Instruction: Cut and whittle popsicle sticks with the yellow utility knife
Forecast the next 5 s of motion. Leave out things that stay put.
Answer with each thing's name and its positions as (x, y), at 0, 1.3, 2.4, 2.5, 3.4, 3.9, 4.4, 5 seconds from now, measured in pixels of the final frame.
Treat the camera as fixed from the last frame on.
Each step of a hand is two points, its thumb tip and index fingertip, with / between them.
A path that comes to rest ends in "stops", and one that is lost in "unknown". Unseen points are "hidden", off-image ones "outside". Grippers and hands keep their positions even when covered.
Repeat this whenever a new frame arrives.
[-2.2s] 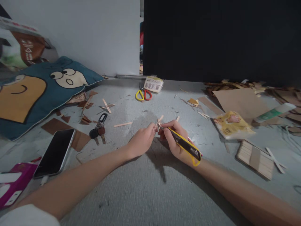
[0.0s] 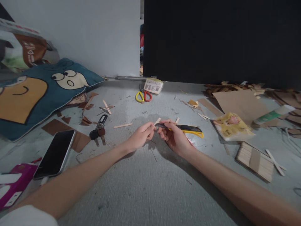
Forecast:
yellow utility knife: (183, 129) (167, 142) (166, 136) (169, 132) (173, 141) (169, 140) (173, 137) (175, 146)
wooden popsicle stick: (156, 124) (157, 128) (157, 123) (159, 122) (155, 141) (158, 129) (161, 125) (152, 114)
left hand: (156, 126)/(153, 133) (157, 132)/(158, 135) (159, 133)/(159, 131) (158, 129)/(160, 131) (157, 127)/(155, 127) (161, 131)/(157, 129) (163, 131)/(159, 135) (154, 122)/(151, 131)
right hand: (163, 124)/(162, 124) (156, 130)/(156, 131) (155, 131)/(157, 131) (156, 128)/(160, 131) (153, 136)/(158, 140) (160, 132)/(159, 132) (162, 125)/(163, 130) (157, 132)/(158, 136)

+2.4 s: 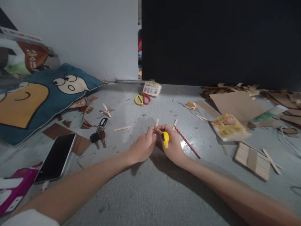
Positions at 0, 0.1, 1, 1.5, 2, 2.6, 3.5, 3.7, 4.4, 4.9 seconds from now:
yellow utility knife: (165, 137) (168, 134) (172, 142) (168, 141) (172, 139) (174, 148) (173, 140) (163, 137) (158, 137) (166, 142)
wooden popsicle stick: (157, 126) (158, 124) (154, 143) (157, 131) (160, 127) (151, 116) (160, 124) (152, 120) (147, 118) (151, 119)
left hand: (158, 135)/(158, 133) (157, 131)/(159, 133) (156, 129)/(154, 129) (161, 133)/(156, 131) (162, 133)/(159, 137) (154, 124)/(151, 133) (156, 129)/(149, 139) (148, 122)/(146, 135) (145, 119)/(146, 123) (146, 121)/(149, 122)
right hand: (155, 133)/(157, 133) (155, 130)/(159, 133) (153, 138)/(157, 142) (159, 134)/(159, 134) (161, 127)/(162, 132) (157, 134)/(158, 138) (161, 127)/(162, 130) (158, 130)/(162, 129) (163, 137)/(161, 138) (159, 134)/(165, 143)

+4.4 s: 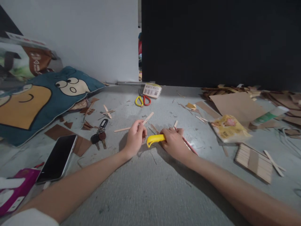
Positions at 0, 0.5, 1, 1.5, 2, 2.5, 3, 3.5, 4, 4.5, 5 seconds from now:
yellow utility knife: (158, 138) (166, 144) (167, 142) (166, 144) (166, 145) (166, 145) (167, 148) (167, 147) (169, 145) (167, 147) (163, 145)
wooden popsicle stick: (147, 119) (151, 120) (152, 121) (144, 129) (152, 129) (158, 129) (159, 130) (158, 131) (160, 128) (159, 128) (160, 124)
left hand: (145, 121)/(146, 124) (146, 122)/(149, 123) (151, 125)/(151, 124) (151, 122)/(147, 127) (155, 126)/(153, 133) (158, 130)/(157, 132) (159, 131)/(158, 133) (160, 132)/(159, 133) (159, 132)/(160, 133) (158, 130)/(159, 135) (156, 127)/(154, 133)
right hand: (163, 138)/(161, 139) (159, 135)/(165, 144) (160, 136)/(166, 144) (157, 135)/(163, 143) (158, 135)/(163, 142) (158, 134)/(162, 141) (159, 137)/(161, 141) (159, 135)/(162, 141) (162, 134)/(161, 137) (161, 133)/(164, 140) (158, 133)/(161, 139)

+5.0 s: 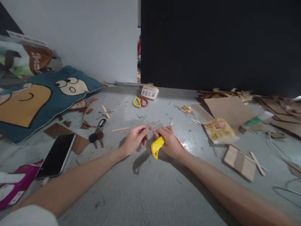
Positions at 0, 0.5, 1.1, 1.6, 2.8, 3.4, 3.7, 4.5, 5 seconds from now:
yellow utility knife: (158, 145) (162, 140) (162, 138) (176, 145) (159, 152) (175, 122) (173, 128) (170, 125) (167, 125)
wooden popsicle stick: (154, 126) (154, 126) (148, 125) (148, 133) stops
wooden popsicle stick: (152, 130) (151, 130) (150, 129) (152, 127) (146, 135) (145, 122) stops
left hand: (151, 128)/(149, 134) (148, 130)/(150, 135) (143, 130)/(145, 130) (143, 130)/(142, 135) (140, 128)/(144, 130) (140, 124)/(141, 130) stops
right hand: (154, 134)/(156, 140) (155, 133)/(157, 140) (156, 137)/(157, 143) (159, 132)/(159, 142) (153, 141)/(155, 145) (174, 126)/(176, 128) (174, 133)/(179, 136) (168, 127)/(171, 123) (163, 127)/(162, 121)

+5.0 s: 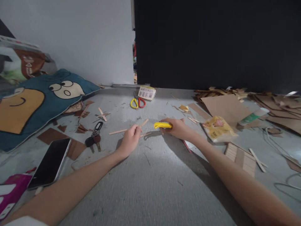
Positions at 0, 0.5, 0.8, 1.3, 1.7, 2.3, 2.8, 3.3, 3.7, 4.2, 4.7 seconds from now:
yellow utility knife: (166, 125) (171, 117) (171, 119) (171, 119) (171, 119) (171, 119) (171, 119) (171, 119) (171, 118) (171, 116) (170, 133)
short wooden popsicle stick: (163, 131) (163, 131) (161, 125) (151, 130) (151, 131) (150, 131) (150, 129) (155, 147) (154, 147) (152, 143) (147, 137)
left hand: (140, 127)/(140, 134) (140, 126)/(140, 133) (140, 127)/(141, 133) (136, 126)/(141, 127) (148, 132)/(145, 141) (147, 132)/(145, 143) (146, 130)/(143, 141) (154, 143)/(150, 147) (156, 150)/(159, 142) (156, 151)/(155, 137) (153, 145)/(152, 133)
right hand: (162, 128)/(161, 122) (173, 121)/(174, 118) (161, 127)/(164, 127) (156, 126)/(154, 130) (158, 124)/(155, 128) (159, 126)/(156, 129) (157, 126)/(157, 130) (153, 137)/(160, 141) (168, 118)/(173, 114) (174, 117)/(174, 117) (161, 131)/(166, 130)

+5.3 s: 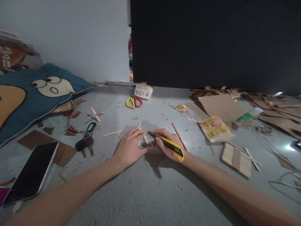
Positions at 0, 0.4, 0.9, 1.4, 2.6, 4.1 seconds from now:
yellow utility knife: (168, 145) (166, 147) (165, 147) (168, 146) (164, 150) (162, 153)
right hand: (154, 138)/(152, 137) (153, 140)/(150, 140) (153, 142)/(151, 140) (157, 143)/(152, 139) (156, 145)/(151, 144) (155, 145)/(152, 145)

